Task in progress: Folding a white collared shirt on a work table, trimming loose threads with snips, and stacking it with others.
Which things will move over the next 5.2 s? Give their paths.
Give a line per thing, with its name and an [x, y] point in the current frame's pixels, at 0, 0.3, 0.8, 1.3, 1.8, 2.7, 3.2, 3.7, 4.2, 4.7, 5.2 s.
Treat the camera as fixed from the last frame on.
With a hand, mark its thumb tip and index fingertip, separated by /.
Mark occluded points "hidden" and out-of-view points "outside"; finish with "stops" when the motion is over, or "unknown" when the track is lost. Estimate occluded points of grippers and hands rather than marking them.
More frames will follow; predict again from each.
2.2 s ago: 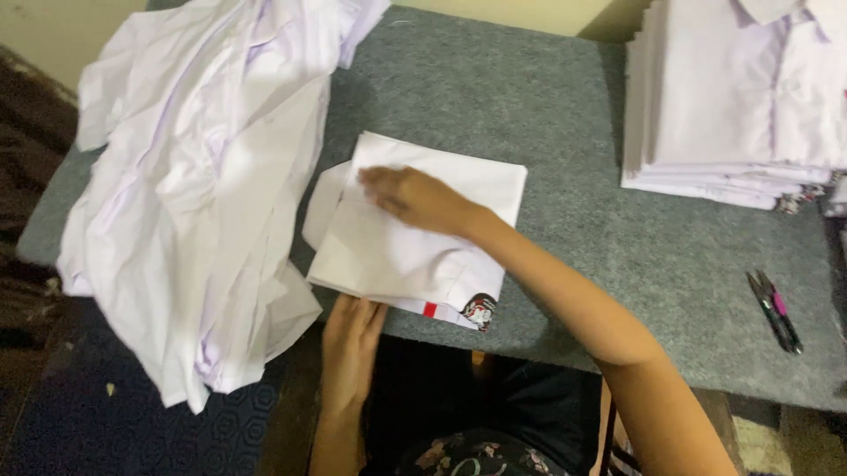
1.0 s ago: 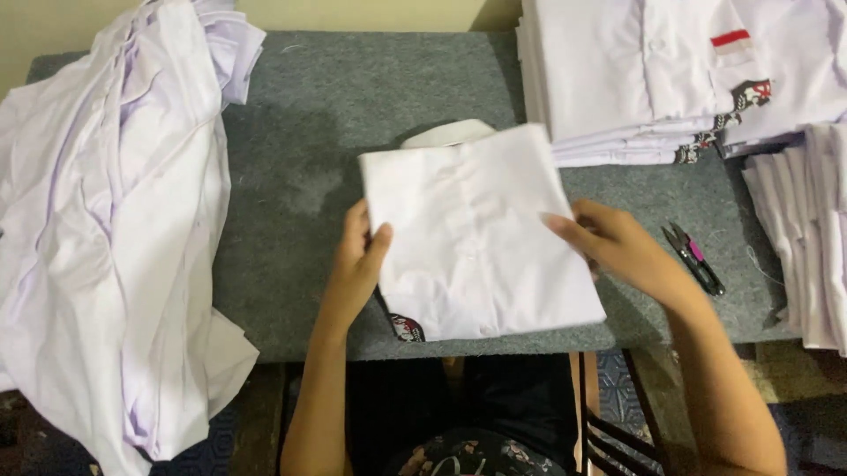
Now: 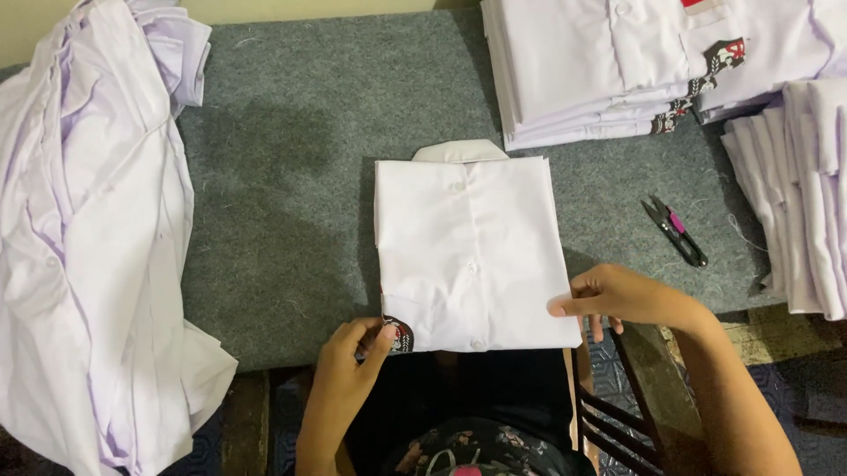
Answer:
left hand: [393, 331]/[389, 328] [390, 336]/[374, 319] [395, 331]/[384, 337] [391, 174]/[384, 195] [384, 180]/[372, 178] [381, 172]/[384, 177] [385, 173]/[392, 172] [390, 186]/[390, 188] [391, 187]/[389, 189] [375, 182]/[363, 185] [383, 323]/[385, 313]
right hand: [551, 312]/[588, 320] [550, 314]/[583, 321] [550, 319]/[582, 329] [550, 171]/[548, 174] [549, 174]/[545, 168] [530, 170]/[524, 170] [547, 172]/[550, 163] [548, 188]/[544, 183] [538, 182]/[538, 174] [496, 208]/[480, 185] [387, 222]/[370, 186]

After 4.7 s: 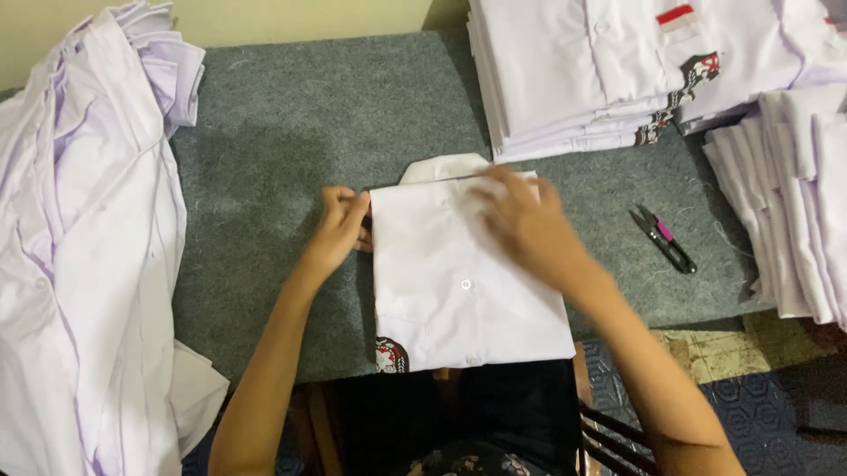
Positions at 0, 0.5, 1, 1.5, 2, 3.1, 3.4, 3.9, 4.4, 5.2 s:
left hand: [369, 196]/[357, 199] [378, 335]/[381, 326] [374, 388]/[366, 345] [415, 285]/[380, 228] [446, 290]/[426, 235] [438, 281]/[431, 236] [439, 283]/[430, 236] [505, 250]/[516, 207] [520, 228]/[524, 180] [516, 222]/[514, 175]
right hand: [488, 218]/[472, 196] [382, 235]/[364, 200] [388, 219]/[367, 196] [421, 221]/[400, 191] [446, 317]/[445, 272] [455, 343]/[454, 297] [530, 341]/[533, 297] [525, 322]/[521, 283] [545, 284]/[540, 284] [531, 190]/[526, 167]

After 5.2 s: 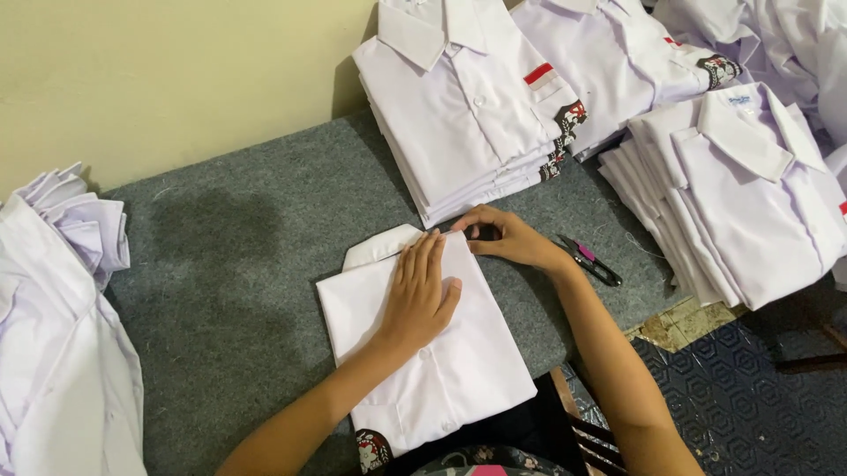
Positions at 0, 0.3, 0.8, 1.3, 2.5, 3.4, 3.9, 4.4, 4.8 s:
left hand: [456, 282]/[443, 241] [455, 280]/[444, 241] [452, 282]/[445, 241] [450, 284]/[446, 242] [450, 290]/[463, 250] stops
right hand: [462, 248]/[453, 227] [461, 249]/[453, 231] [451, 240]/[449, 232] [458, 236]/[448, 225] [417, 312]/[413, 272] [530, 409]/[529, 388] [519, 401]/[524, 388] [532, 394]/[526, 390] [531, 389]/[526, 392]

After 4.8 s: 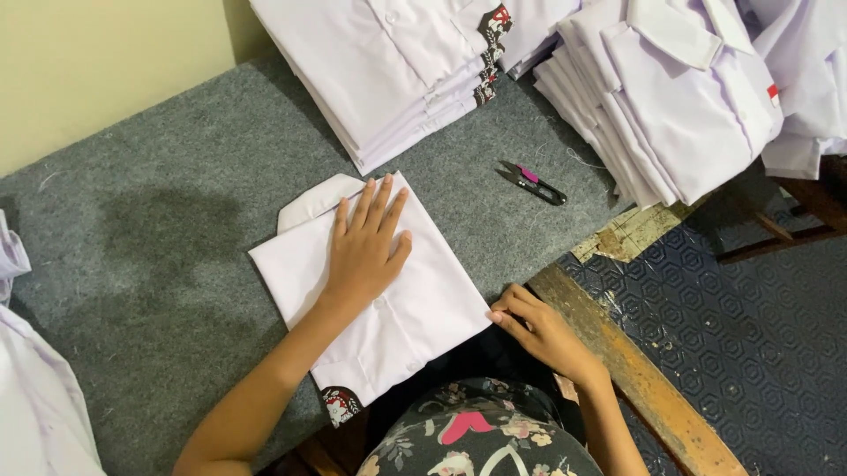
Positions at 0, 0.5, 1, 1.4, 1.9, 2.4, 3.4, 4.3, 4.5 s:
left hand: [406, 234]/[406, 190] [405, 235]/[405, 191] [403, 232]/[401, 192] [408, 233]/[408, 193] [364, 226]/[390, 198] [356, 221]/[385, 199] [279, 275]/[240, 244] [320, 319]/[299, 314] [301, 302]/[298, 296]
right hand: [490, 317]/[487, 321] [523, 305]/[516, 321] [534, 308]/[545, 335] [380, 345]/[369, 327] [448, 322]/[449, 329] [429, 376]/[423, 352] [406, 374]/[392, 373] [430, 311]/[418, 304] [410, 311]/[396, 293]

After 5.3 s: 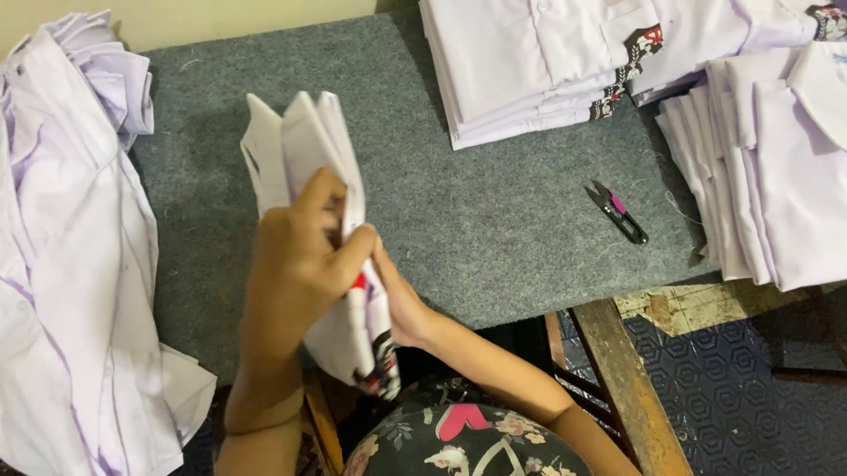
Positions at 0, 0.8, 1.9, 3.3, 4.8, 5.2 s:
folded white collared shirt: [328, 245] [393, 257] [413, 256] [402, 249] stops
left hand: [367, 227]/[352, 219] [479, 256]/[474, 233] [315, 199]/[299, 191] [424, 255]/[439, 221] [466, 351]/[447, 330] [469, 330]/[452, 332]
right hand: [375, 242]/[332, 259] [470, 295]/[487, 240] [462, 162]/[467, 170] [480, 326]/[477, 294] [486, 336]/[489, 323] [586, 238]/[607, 218]

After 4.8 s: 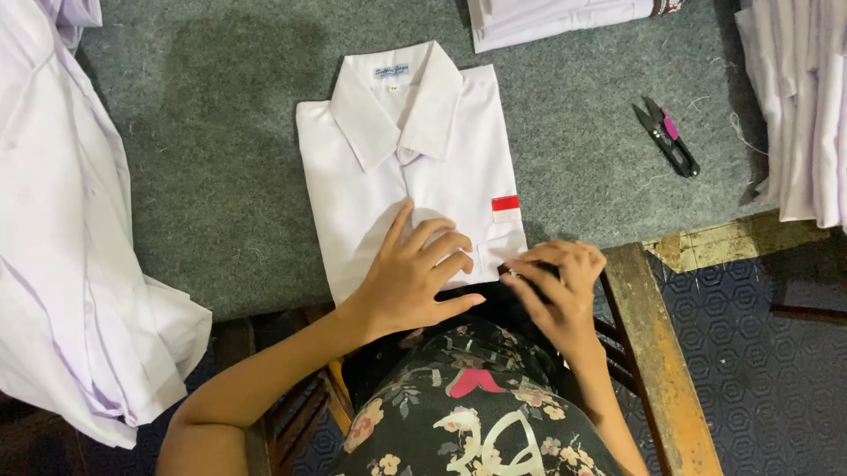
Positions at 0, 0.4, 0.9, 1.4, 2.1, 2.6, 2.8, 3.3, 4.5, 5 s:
black and pink thread snips: [666, 136] [666, 136] [638, 162] [524, 290] [504, 300] [503, 301] [502, 302] [502, 299] [533, 288] [532, 297]
left hand: [482, 295]/[461, 272] [487, 272]/[467, 274] [481, 272]/[475, 261] [477, 264]/[468, 262] [475, 262]/[464, 264] [474, 263]/[462, 265] [473, 263]/[462, 263] [475, 266]/[464, 266] [417, 238]/[416, 240] [267, 193]/[250, 170]
right hand: [503, 278]/[509, 265] [631, 170]/[662, 145] [623, 161]/[641, 149] [542, 267]/[513, 323] [508, 274]/[495, 318] [510, 279]/[492, 320] [511, 282]/[490, 321] [504, 267]/[504, 336] [550, 261]/[522, 303] [499, 287]/[528, 294]

